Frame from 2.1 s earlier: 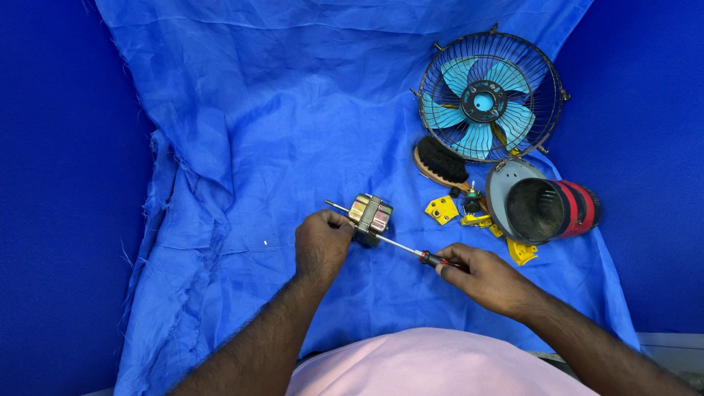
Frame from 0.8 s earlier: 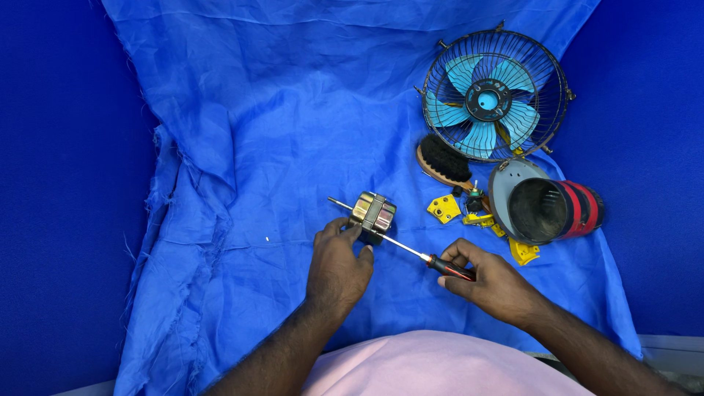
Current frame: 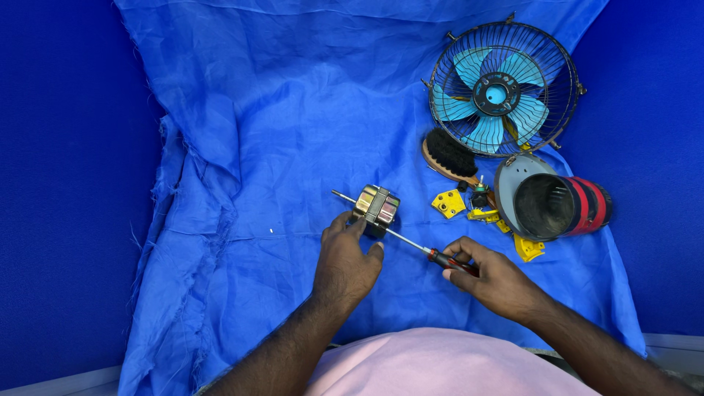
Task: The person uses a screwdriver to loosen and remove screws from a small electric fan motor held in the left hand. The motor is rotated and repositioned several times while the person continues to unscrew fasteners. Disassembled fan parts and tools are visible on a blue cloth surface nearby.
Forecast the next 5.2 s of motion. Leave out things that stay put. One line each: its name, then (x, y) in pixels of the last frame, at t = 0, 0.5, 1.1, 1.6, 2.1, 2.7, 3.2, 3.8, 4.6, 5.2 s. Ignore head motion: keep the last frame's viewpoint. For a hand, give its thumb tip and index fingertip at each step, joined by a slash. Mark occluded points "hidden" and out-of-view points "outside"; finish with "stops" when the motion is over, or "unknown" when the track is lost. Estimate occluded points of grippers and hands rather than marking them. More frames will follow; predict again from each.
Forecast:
left hand: (379, 249)/(362, 217) (378, 248)/(364, 218) (377, 247)/(361, 220) (375, 246)/(360, 221) (375, 245)/(360, 219) (375, 244)/(361, 219) (374, 243)/(361, 221) (368, 239)/(363, 223) (362, 224)/(360, 226) (363, 223)/(358, 231)

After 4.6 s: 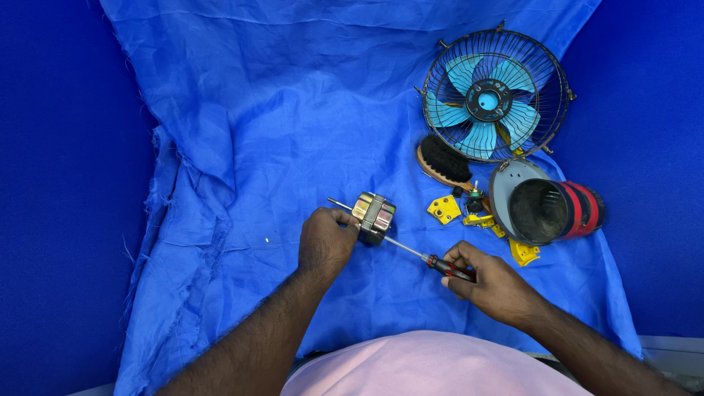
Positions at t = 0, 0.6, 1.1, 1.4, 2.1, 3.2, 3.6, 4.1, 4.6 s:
red and black screwdriver: (431, 261) (432, 262) (429, 260) (427, 258) (428, 257) (423, 258) (435, 256) (431, 239) (405, 243)
left hand: (356, 227)/(354, 228) (356, 225)/(352, 233) (354, 225)/(343, 229) (353, 223)/(342, 225) (354, 222)/(349, 229) (350, 219)/(337, 217) (354, 227)/(345, 222) (359, 236)/(356, 223) (357, 243)/(354, 226)
right hand: (443, 284)/(446, 269) (438, 284)/(446, 269) (440, 283)/(439, 265) (441, 279)/(439, 265) (437, 279)/(439, 261) (433, 278)/(433, 263) (444, 278)/(445, 260) (409, 238)/(393, 240) (380, 231)/(376, 240)

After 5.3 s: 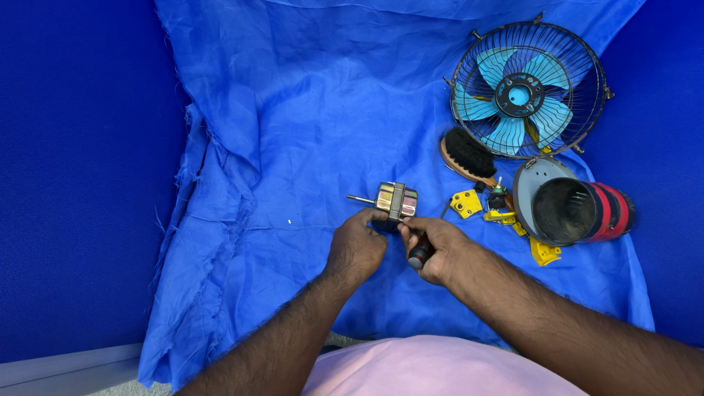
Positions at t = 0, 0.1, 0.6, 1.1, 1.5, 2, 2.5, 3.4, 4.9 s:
small metal fan motor: (396, 205) (397, 204) (403, 206) (403, 206) (403, 206) (403, 206) (403, 206) (406, 198) (378, 222)
red and black screwdriver: (427, 241) (426, 240) (449, 232) (523, 235) (564, 214) (565, 213) (541, 217) (453, 210) (444, 259)
long silver screw: (399, 221) (401, 221) (430, 212) (501, 231) (534, 211) hidden hidden hidden hidden
left hand: (381, 240)/(382, 218) (382, 241)/(384, 219) (409, 237)/(407, 245) (473, 215)/(477, 221) (513, 166)/(504, 192) (519, 154)/(506, 187) (517, 177)/(512, 186) (437, 212)/(385, 199) (365, 236)/(362, 228)
right hand: (406, 219)/(405, 225) (408, 218)/(407, 225) (437, 208)/(434, 213) (517, 217)/(499, 213) (565, 197)/(532, 192) (561, 197)/(532, 193) (538, 201)/(513, 194) (440, 209)/(428, 203) (444, 277)/(440, 266)

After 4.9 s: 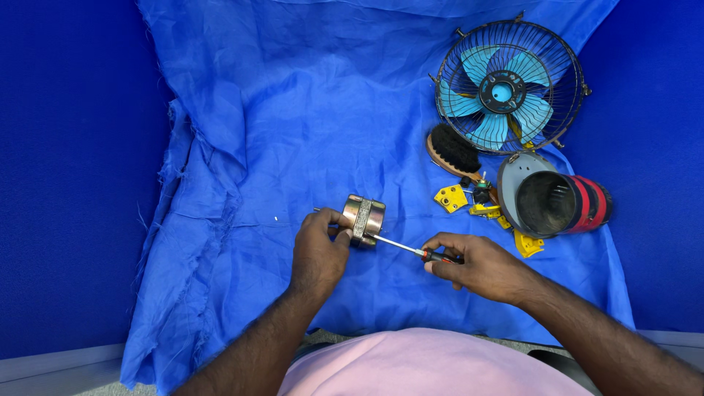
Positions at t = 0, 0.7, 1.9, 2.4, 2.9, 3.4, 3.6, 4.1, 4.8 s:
small metal fan motor: (362, 219) (362, 217) (360, 208) stops
red and black screwdriver: (427, 254) (422, 256) (418, 241) (414, 242) (409, 240) (407, 237) (404, 238) (405, 228) (413, 241)
left hand: (348, 233)/(346, 225) (349, 231)/(342, 232) (344, 211)/(340, 213) (342, 199)/(344, 203) (338, 193)/(341, 197) (343, 188)/(345, 190) (342, 188)/(342, 192) (338, 185)/(340, 191) (341, 195)/(342, 196)
right hand: (426, 271)/(423, 261) (424, 264)/(422, 269) (419, 251)/(413, 248) (430, 238)/(413, 256) (424, 236)/(407, 253) (427, 232)/(404, 250) (422, 235)/(402, 252) (406, 241)/(411, 232) (416, 257)/(417, 251)

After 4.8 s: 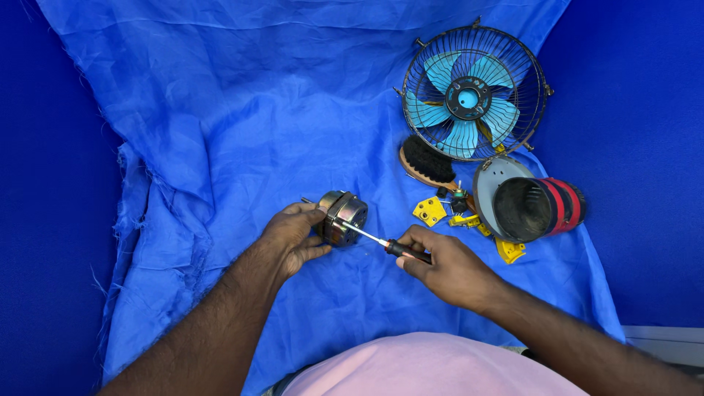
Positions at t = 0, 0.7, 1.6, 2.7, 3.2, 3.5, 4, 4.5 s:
small metal fan motor: (342, 218) (343, 215) (344, 214) (343, 215) (343, 210) (343, 207) (333, 202) (331, 219)
red and black screwdriver: (393, 247) (394, 243) (392, 246) (390, 251) (388, 243) (388, 239) (394, 226) (388, 230)
left hand: (321, 210)/(323, 211) (323, 211)/(325, 210) (322, 214)/(322, 210) (321, 210)/(322, 211) (347, 235)/(322, 208) (353, 227)/(324, 202) (350, 213)/(310, 202) (348, 236)/(314, 211)
right hand: (397, 263)/(398, 258) (400, 263)/(402, 246) (399, 264)/(399, 249) (400, 267)/(402, 258) (404, 257)/(404, 264) (402, 248)/(399, 256) (404, 250)/(403, 231) (397, 248)/(393, 234)

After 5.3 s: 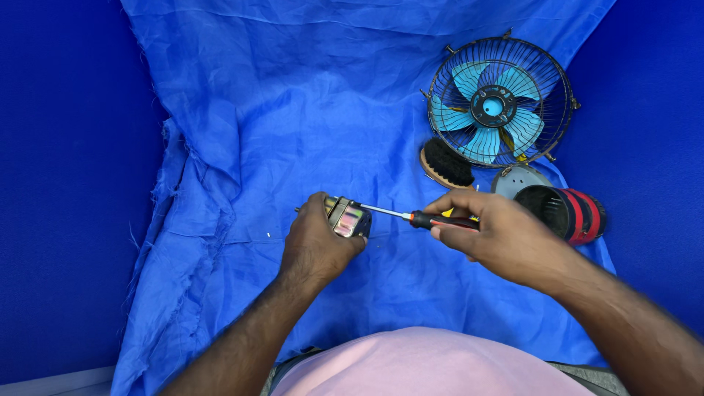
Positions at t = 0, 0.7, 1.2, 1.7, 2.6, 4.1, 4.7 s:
red and black screwdriver: (417, 219) (436, 236) (432, 238) (433, 235) (437, 228) (433, 232) (443, 230)
left hand: (363, 243)/(328, 205) (368, 262)/(324, 197) (365, 257)/(319, 190) (364, 253)/(315, 186) (367, 249)/(319, 183) (365, 245)/(316, 179) (367, 245)/(320, 177)
right hand: (432, 235)/(430, 226) (473, 259)/(467, 244) (464, 259)/(466, 264) (464, 259)/(457, 252) (468, 254)/(458, 244) (459, 250)/(452, 249) (461, 258)/(450, 233)

